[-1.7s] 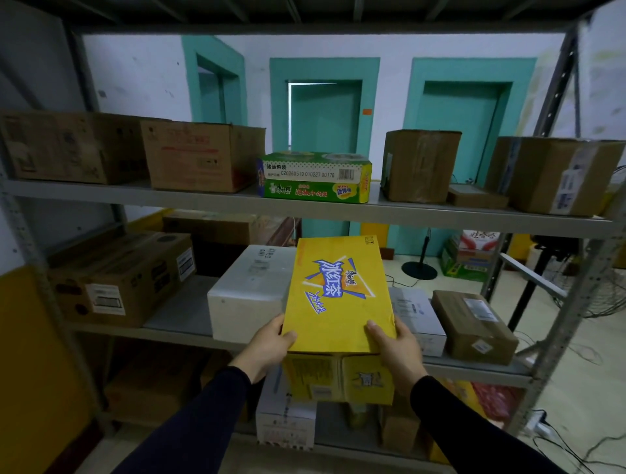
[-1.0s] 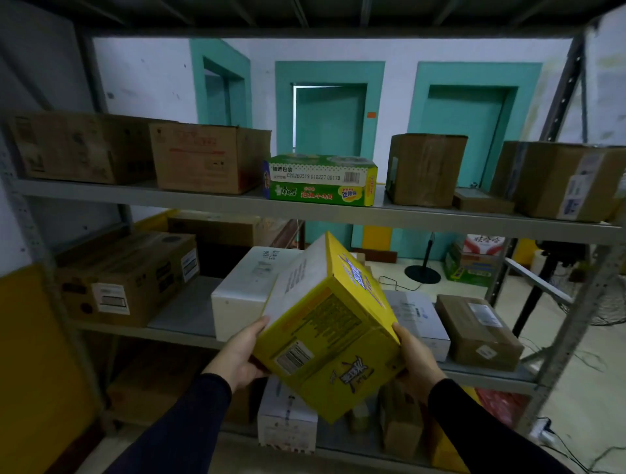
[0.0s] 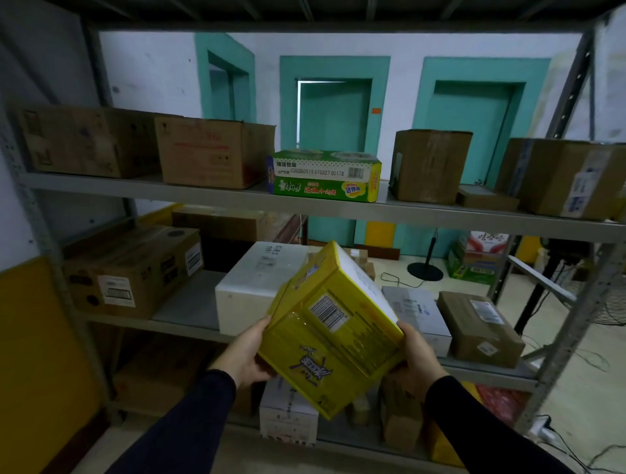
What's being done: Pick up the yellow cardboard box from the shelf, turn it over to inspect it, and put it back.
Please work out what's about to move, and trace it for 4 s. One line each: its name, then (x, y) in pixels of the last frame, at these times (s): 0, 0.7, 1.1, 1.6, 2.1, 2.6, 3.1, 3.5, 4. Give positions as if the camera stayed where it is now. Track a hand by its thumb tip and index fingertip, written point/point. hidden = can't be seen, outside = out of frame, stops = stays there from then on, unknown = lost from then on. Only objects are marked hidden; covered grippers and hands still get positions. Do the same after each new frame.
yellow iced tea box: (331, 328) (324, 330) (328, 328) (337, 323) (357, 317) (365, 311) (343, 289) (340, 287) (340, 285)
left hand: (277, 316)/(276, 331) (289, 305)/(289, 317) (305, 288)/(304, 297) (283, 282)/(278, 306) (309, 293)/(314, 304) (338, 293)/(337, 296) (327, 274)/(321, 276) (321, 285)/(316, 286) (323, 277)/(314, 279)
right hand: (391, 322)/(382, 328) (369, 318)/(367, 322) (372, 323)/(371, 327) (396, 313)/(388, 322) (418, 303)/(412, 310) (401, 291)/(391, 295) (365, 287)/(369, 292) (359, 297)/(364, 300) (363, 289)/(367, 296)

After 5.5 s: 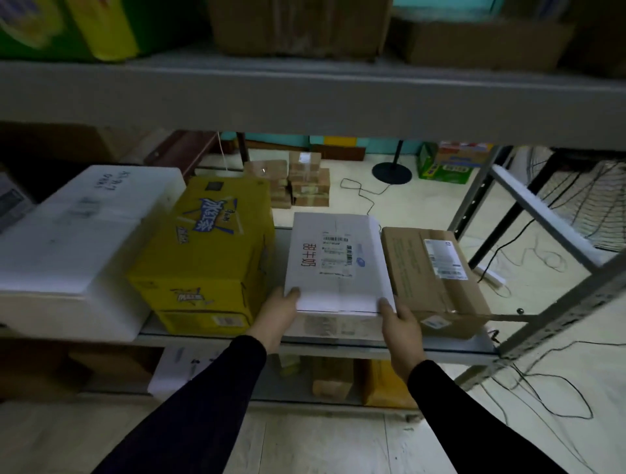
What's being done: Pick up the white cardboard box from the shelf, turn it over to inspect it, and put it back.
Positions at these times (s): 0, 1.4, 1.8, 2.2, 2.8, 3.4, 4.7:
white milk box with red handle: (337, 274) outside outside outside outside outside outside
left hand: (300, 285)/(298, 282) outside outside outside unknown
right hand: (380, 297)/(376, 298) outside outside/(320, 450) outside outside outside outside

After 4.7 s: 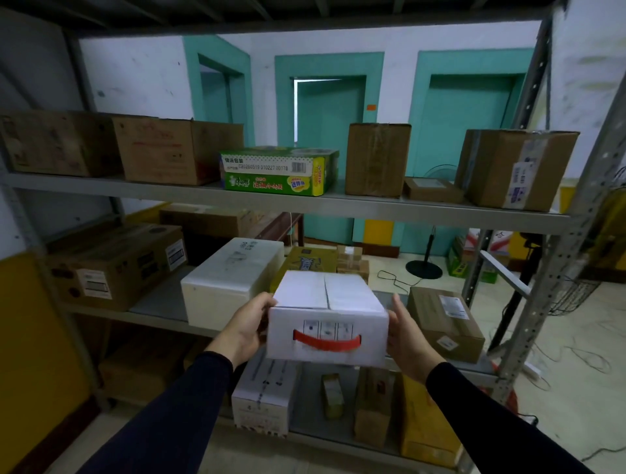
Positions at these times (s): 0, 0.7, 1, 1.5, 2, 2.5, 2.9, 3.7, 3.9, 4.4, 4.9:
white milk box with red handle: (327, 319) (324, 302) (327, 306) (324, 300) (345, 292) (344, 290) (339, 294) (325, 290) (324, 292) (328, 288) (352, 291)
left hand: (278, 301)/(283, 305) (270, 335)/(278, 298) (289, 307)/(288, 289) (276, 312)/(283, 300) (324, 291)/(325, 290) (327, 309)/(330, 291) (320, 308)/(325, 294) (275, 288)/(293, 306) (276, 287)/(288, 301) (327, 314)/(298, 282) (307, 287)/(309, 279)
right hand: (390, 295)/(361, 308) (371, 319)/(364, 308) (374, 313)/(366, 312) (376, 297)/(357, 304) (354, 302)/(354, 293) (348, 304)/(353, 287) (358, 293)/(345, 290) (376, 295)/(362, 291) (372, 299)/(361, 307) (342, 287)/(339, 294) (347, 293)/(345, 296)

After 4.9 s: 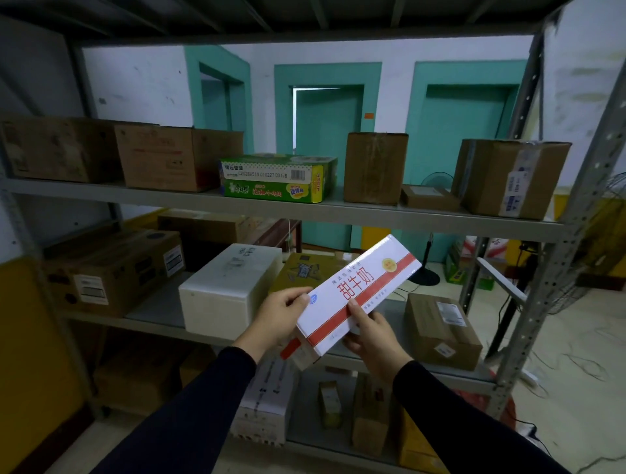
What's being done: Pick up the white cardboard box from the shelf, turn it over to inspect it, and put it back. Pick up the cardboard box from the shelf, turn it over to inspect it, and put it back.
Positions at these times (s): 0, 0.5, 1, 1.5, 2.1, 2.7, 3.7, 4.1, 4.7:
white milk box with red handle: (352, 298) (352, 306) (377, 308) (418, 316) (376, 303) (374, 308) (384, 312) stops
brown cardboard box with green print: (442, 330) (442, 330) (442, 330) (442, 330) (442, 330) (442, 330) (440, 330) (442, 333) (428, 299)
left hand: (308, 294)/(310, 286) (309, 296)/(315, 297) (329, 306)/(336, 315) (375, 309)/(375, 319) (356, 303)/(357, 309) (355, 318)/(352, 314) (425, 322)/(418, 324) (428, 323)/(427, 321) (404, 257)/(396, 271)
right hand: (347, 300)/(345, 303) (371, 301)/(359, 306) (424, 305)/(419, 309) (458, 318)/(443, 321) (403, 312)/(404, 317) (396, 324)/(393, 327) (472, 332)/(476, 336) (478, 328)/(476, 331) (473, 275)/(459, 281)

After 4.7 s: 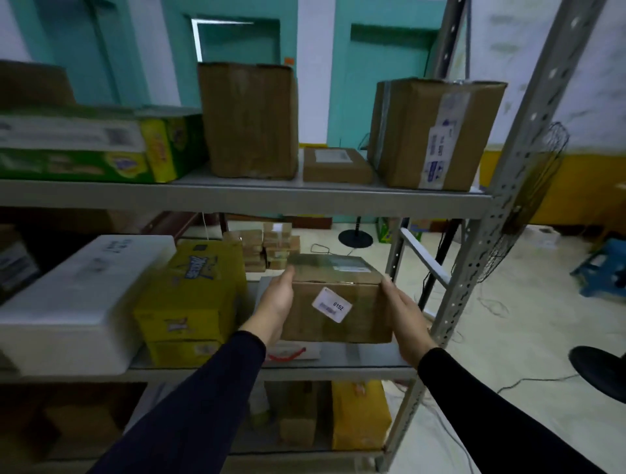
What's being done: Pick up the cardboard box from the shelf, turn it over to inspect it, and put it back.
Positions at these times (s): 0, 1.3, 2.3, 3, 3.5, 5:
brown cardboard box with green print: (335, 301) (168, 431) (151, 396) (163, 391) (164, 415) (162, 357)
left hand: (291, 259)/(290, 273) (2, 471)/outside outside/(22, 425) outside/(35, 422) outside/(43, 425) (11, 446)/(36, 401)
right hand: (382, 277)/(367, 285) (251, 375)/(207, 396) (186, 419)/(209, 358) (252, 354)/(200, 400) (233, 369)/(202, 404) (213, 364)/(197, 366)

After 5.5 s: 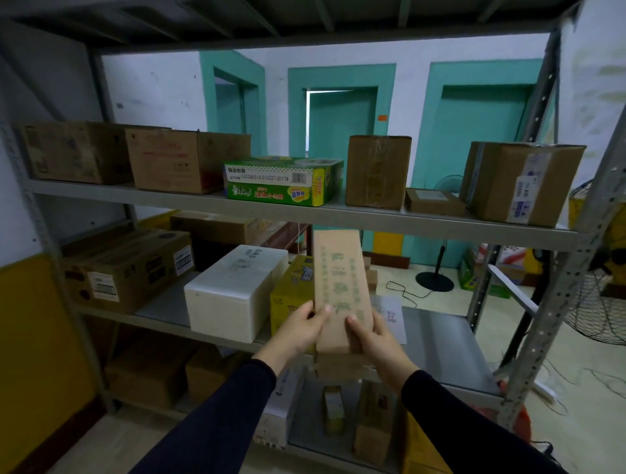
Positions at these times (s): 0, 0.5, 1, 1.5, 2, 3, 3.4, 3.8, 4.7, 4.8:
brown cardboard box with green print: (342, 301) (342, 300) (336, 292) (338, 299) (338, 312) (353, 311) (348, 314) (369, 313) (379, 316) (377, 316)
left hand: (327, 304)/(328, 302) (322, 313)/(324, 301) (290, 298)/(292, 312) (297, 291)/(295, 305) (344, 322)/(301, 295) (321, 313)/(323, 294) (320, 295)/(319, 293) (326, 309)/(329, 318) (351, 285)/(376, 299) (354, 285)/(377, 301)
right hand: (347, 315)/(349, 305) (346, 308)/(348, 300) (390, 295)/(376, 297) (405, 304)/(387, 317) (347, 298)/(338, 305) (366, 301)/(357, 311) (384, 303)/(368, 309) (420, 305)/(395, 310) (402, 294)/(384, 294) (400, 296)/(382, 297)

